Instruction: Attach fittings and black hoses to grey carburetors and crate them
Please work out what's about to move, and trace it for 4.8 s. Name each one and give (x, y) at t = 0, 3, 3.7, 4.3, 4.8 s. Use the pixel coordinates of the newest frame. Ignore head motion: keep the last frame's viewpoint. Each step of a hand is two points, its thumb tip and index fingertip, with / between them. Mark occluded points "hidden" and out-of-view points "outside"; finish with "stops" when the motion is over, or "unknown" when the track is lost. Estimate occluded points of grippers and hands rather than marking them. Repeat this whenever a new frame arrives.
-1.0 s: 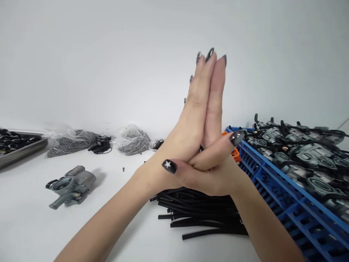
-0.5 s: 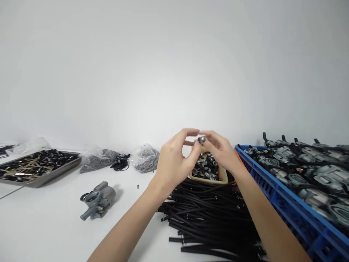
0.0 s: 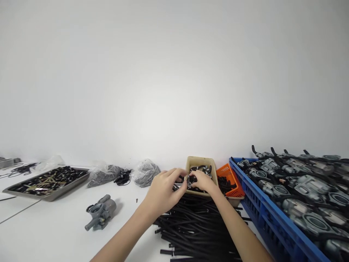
grey metal carburetor: (102, 213) (172, 212) (169, 214) (165, 216) (165, 217)
cap fitting with curved black elbow: hidden (172, 185) (166, 189) stops
left hand: (184, 180)/(188, 179) (172, 207)/(168, 208) unknown
right hand: (193, 186)/(189, 177) (173, 181)/(177, 180) (166, 196)/(163, 191) (165, 196)/(158, 185) (163, 198)/(159, 185)

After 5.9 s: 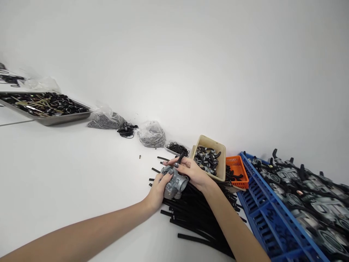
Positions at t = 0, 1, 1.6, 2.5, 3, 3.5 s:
right hand: (174, 166)/(168, 164) (172, 165)/(167, 161) (175, 162)/(170, 165) (172, 162)/(167, 164) (182, 156)/(177, 149) (178, 159)/(188, 159)

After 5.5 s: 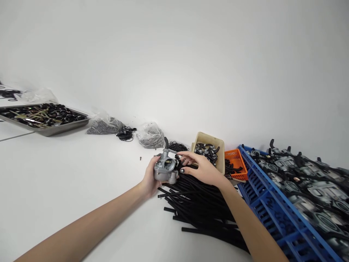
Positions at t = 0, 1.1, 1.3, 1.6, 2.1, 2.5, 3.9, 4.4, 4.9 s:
grey metal carburetor: (166, 169) (168, 166) (163, 164) (157, 161) (156, 159) (157, 161) hidden (156, 163) (156, 161)
cap fitting with curved black elbow: (166, 144) (169, 144) (163, 142) (156, 140) (154, 139) (157, 140) hidden (155, 141) (154, 140)
black rubber hose: hidden hidden hidden hidden (205, 148) (189, 154) (188, 171) (189, 173) (189, 176)
right hand: (180, 169)/(175, 155) (166, 168)/(166, 169) (175, 169)/(176, 160) (183, 194)/(182, 193) (216, 138)/(214, 131) (178, 153)/(181, 157) (165, 167)/(170, 172) (165, 170)/(170, 174) (165, 170)/(172, 175)

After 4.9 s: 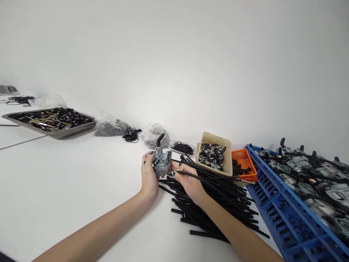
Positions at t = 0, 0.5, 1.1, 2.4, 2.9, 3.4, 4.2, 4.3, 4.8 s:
grey metal carburetor: (162, 162) (163, 163) (166, 164) (166, 164) (171, 170) (172, 170) (168, 160) (168, 159) (171, 161)
cap fitting with curved black elbow: (160, 140) (160, 140) (161, 141) (163, 140) (172, 142) (176, 144) (171, 141) stops
black rubber hose: (196, 177) (197, 173) (194, 163) (179, 155) (167, 146) (163, 154) (174, 161) (174, 161) (176, 163)
left hand: (154, 152)/(155, 154) (155, 152)/(156, 155) (159, 154)/(157, 154) (158, 151)/(163, 154) unknown
right hand: (172, 171)/(179, 176) (172, 170)/(178, 175) (179, 166)/(198, 157) (175, 169)/(175, 161) (171, 187)/(177, 148) (172, 183)/(180, 145) (178, 169)/(176, 169) (179, 168)/(178, 168) (177, 168)/(181, 169)

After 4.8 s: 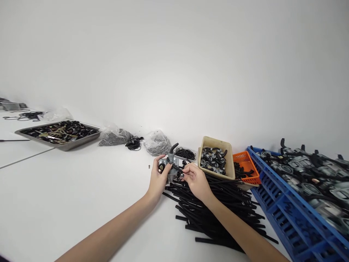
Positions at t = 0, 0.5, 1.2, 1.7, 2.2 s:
grey metal carburetor: (172, 167) (171, 166) (174, 168) (205, 126) hidden
cap fitting with curved black elbow: (173, 148) (173, 147) (175, 148) (227, 115) hidden
black rubber hose: (178, 169) (177, 171) (182, 172) (212, 125) hidden
left hand: (172, 161)/(166, 156) (171, 161)/(166, 155) (171, 160)/(168, 154) (177, 175)/(171, 153) (181, 178)/(182, 160)
right hand: (179, 173)/(183, 175) (177, 173)/(179, 160) (173, 177)/(179, 158) (201, 133)/(223, 118) unknown

